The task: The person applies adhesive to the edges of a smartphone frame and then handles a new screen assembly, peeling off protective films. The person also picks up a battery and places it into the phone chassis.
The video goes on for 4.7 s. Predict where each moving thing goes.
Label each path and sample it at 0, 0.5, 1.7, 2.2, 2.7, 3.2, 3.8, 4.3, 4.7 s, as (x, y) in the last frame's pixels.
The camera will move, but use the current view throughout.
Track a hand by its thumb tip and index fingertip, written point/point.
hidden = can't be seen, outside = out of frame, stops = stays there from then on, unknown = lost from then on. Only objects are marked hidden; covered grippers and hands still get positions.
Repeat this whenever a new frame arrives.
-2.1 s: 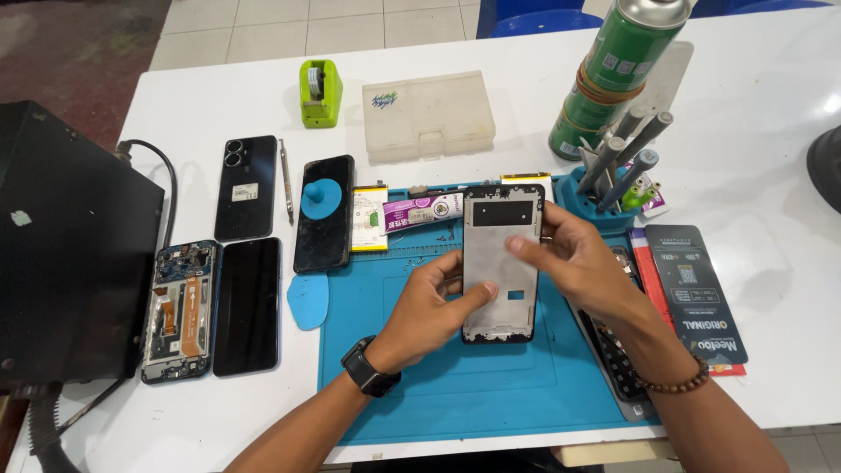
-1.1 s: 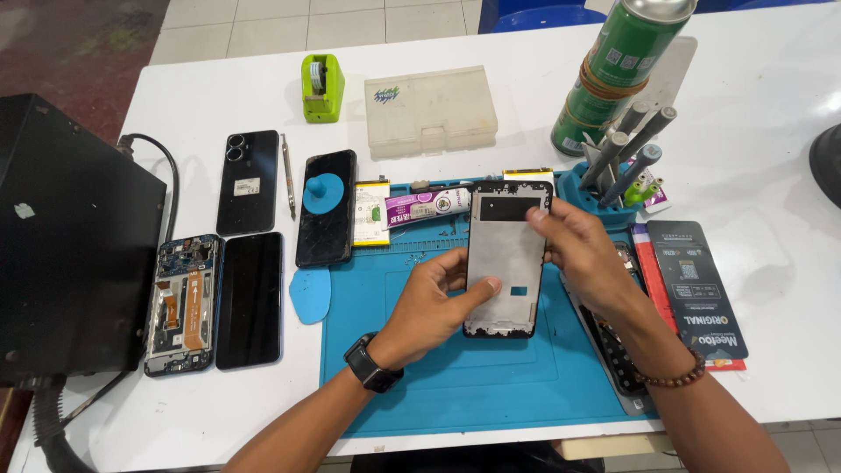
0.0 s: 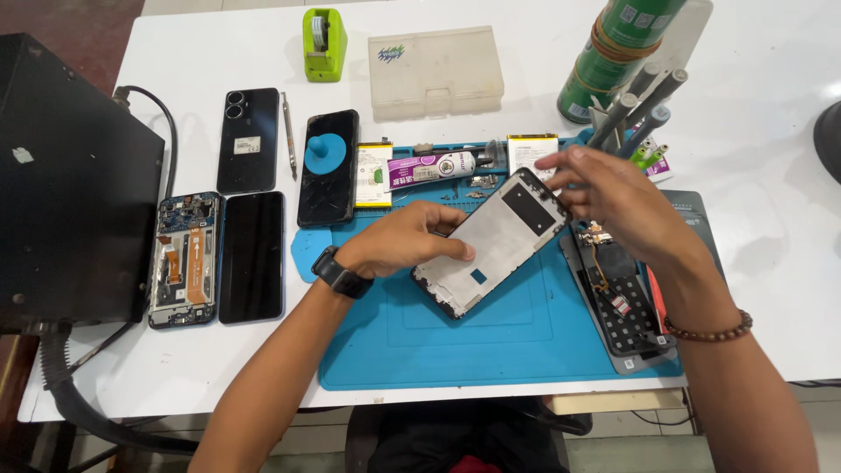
silver and black phone frame: (490, 243) (499, 250) (508, 235) (514, 234) (513, 234) (521, 236) (522, 241) (525, 235) (520, 224)
left hand: (469, 255)/(481, 243) (477, 257)/(487, 223) (410, 206)/(437, 226) (444, 221)/(449, 227) (442, 226)/(444, 222) (446, 231)/(439, 226) (436, 232)/(426, 227) (329, 173)/(349, 194) (423, 215)/(430, 194)
right hand: (573, 154)/(538, 170) (569, 200)/(545, 208) (554, 228)/(554, 202) (555, 231)/(561, 202) (554, 232)/(563, 204) (560, 233)/(566, 204) (560, 236)/(570, 213) (570, 233)/(580, 208) (564, 220)/(570, 191)

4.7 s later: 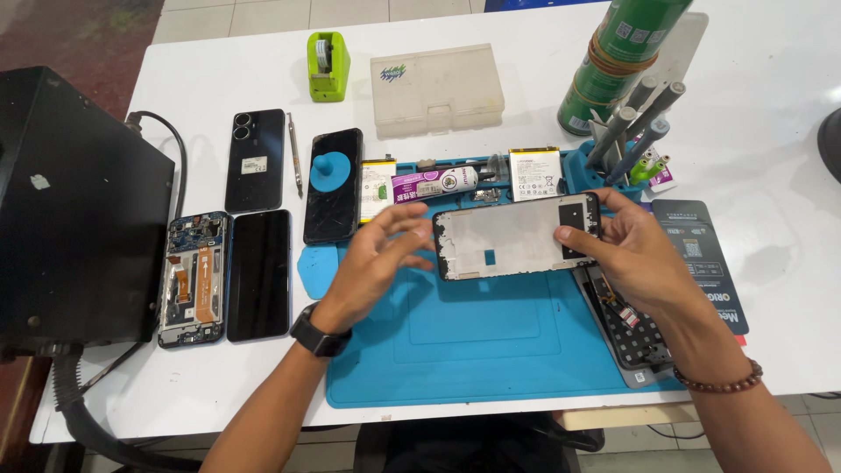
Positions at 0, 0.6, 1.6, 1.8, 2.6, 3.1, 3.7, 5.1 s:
silver and black phone frame: (516, 238) (496, 244) (492, 276) stops
left hand: (421, 231)/(428, 210) (410, 230)/(421, 232) (420, 244)/(419, 248) (419, 242)/(418, 242) (434, 264)/(433, 246) (433, 266)/(433, 246) (430, 264)/(429, 241) (409, 267)/(407, 256)
right hand: (560, 233)/(566, 204) (571, 223)/(555, 212) (579, 239)/(579, 224) (596, 250)/(584, 223) (648, 279)/(670, 225) (643, 278)/(708, 203) (655, 266)/(734, 208) (593, 267)/(598, 257)

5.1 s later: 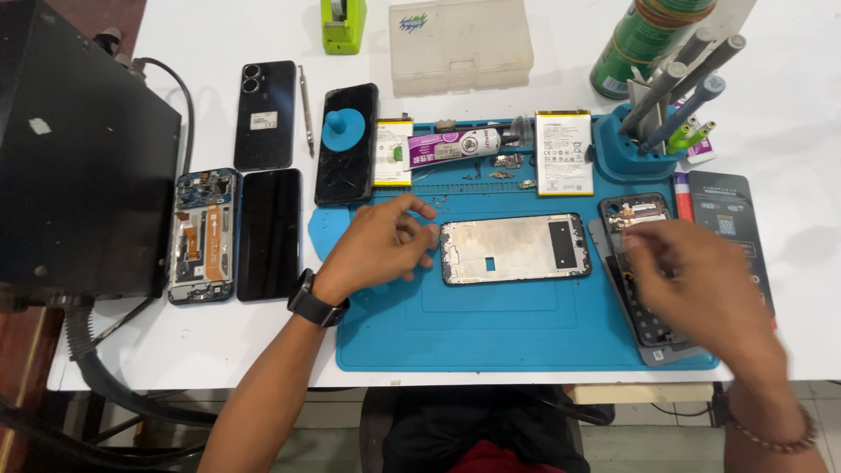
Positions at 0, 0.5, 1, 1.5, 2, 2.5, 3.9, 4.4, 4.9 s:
Meetoo replacement screen with orange flex cable: (729, 230) (727, 237) (747, 234) outside (578, 267) (526, 176) (508, 236) (503, 241) (497, 246)
small black foam pad: hidden hidden hidden hidden (638, 271) (577, 143) hidden hidden hidden
clear protective film with red and blue tab: hidden hidden hidden hidden (678, 271) (614, 128) (540, 159) (541, 166) (542, 168)
left hand: (433, 235)/(430, 223) (439, 222)/(436, 211) (443, 225)/(440, 213) (449, 236)/(454, 213) (495, 180)/(541, 231) (439, 165)/(505, 183) (515, 242)/(521, 168) (512, 246)/(525, 169) (502, 252)/(524, 171)
right hand: (632, 242)/(638, 231) (691, 250)/(784, 209) (736, 240)/(809, 213) outside/(783, 244) (587, 231)/(564, 269) (661, 131)/(569, 157) (535, 201)/(532, 180) (532, 209)/(534, 190) (530, 209)/(533, 189)

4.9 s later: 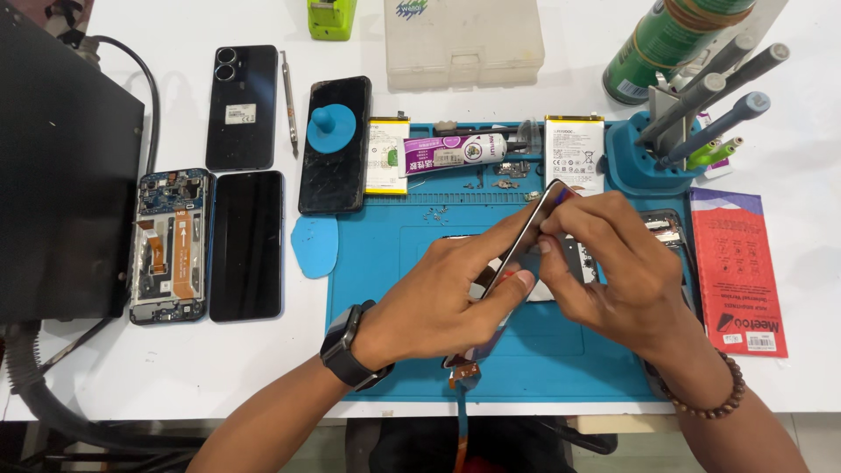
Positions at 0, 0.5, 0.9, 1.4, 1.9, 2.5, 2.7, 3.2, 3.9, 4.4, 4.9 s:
right hand: (545, 237)/(552, 218) (542, 239)/(561, 218) (540, 241)/(546, 226) (536, 235)/(548, 219) (541, 242)/(547, 230) (541, 239)/(550, 223) (543, 243)/(551, 225) (535, 238)/(550, 216) (538, 241)/(557, 222) (544, 242)/(552, 226) (602, 214)/(612, 206)

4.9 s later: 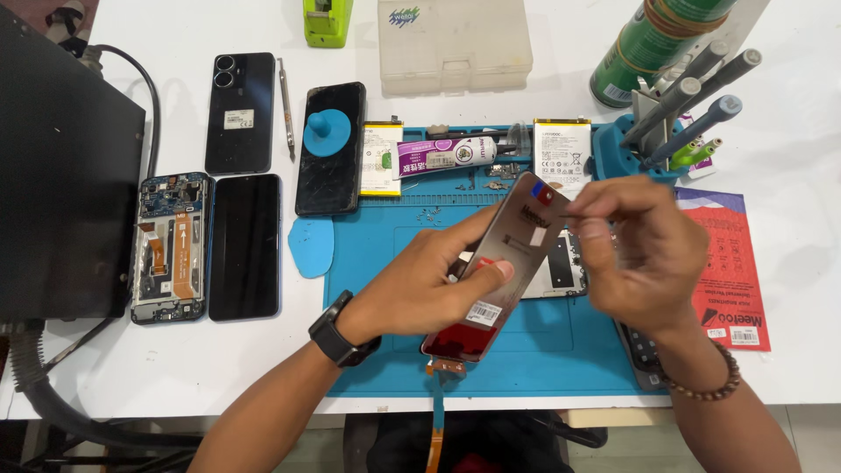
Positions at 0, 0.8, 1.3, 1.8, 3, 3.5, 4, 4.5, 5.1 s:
Meetoo replacement screen with orange flex cable: (499, 268) (493, 266) (493, 274) (492, 276) (490, 271) (485, 271) (477, 250) (464, 225) (458, 210)
small black foam pad: (573, 221) (713, 219) (731, 231) stops
clear protective film with red and blue tab: (541, 192) (530, 185) (542, 203) (541, 209) (540, 198) (538, 198) (553, 186) (567, 176) hidden
left hand: (502, 273)/(515, 200) (501, 269)/(514, 202) (504, 279)/(524, 214) (506, 278)/(523, 220) (502, 271)/(522, 221) (498, 270)/(519, 209) (482, 244)/(493, 192) (458, 192)/(476, 175) (421, 157)/(468, 161)
right hand: (586, 210)/(595, 202) (728, 210)/(729, 198) (553, 193)/(549, 152) (531, 200)/(536, 176) (542, 199)/(546, 189) (550, 194)/(555, 190) (620, 154)/(624, 153) (579, 162)/(582, 151) (541, 148)/(540, 134)

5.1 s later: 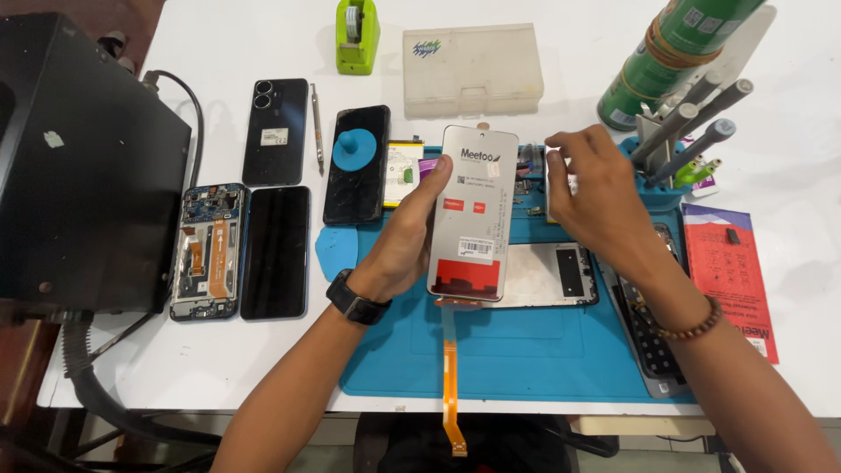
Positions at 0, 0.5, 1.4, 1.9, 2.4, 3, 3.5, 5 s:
Meetoo replacement screen with orange flex cable: (473, 214) (467, 193) (468, 190) (465, 177) (460, 175) (460, 174) (460, 173) (499, 193)
left hand: (440, 163)/(483, 170) (465, 199)/(466, 156) (472, 202)/(462, 152) (493, 222)/(457, 145) (490, 214)/(454, 140) (497, 222)/(464, 157) (500, 222)/(466, 165) (511, 245)/(500, 177)
right hand: (551, 159)/(550, 146) (510, 251)/(515, 214) (512, 245)/(513, 236) (547, 216)/(533, 200) (543, 229)/(533, 206) (520, 227)/(524, 205) (522, 227)/(526, 208) (515, 221)/(533, 181)

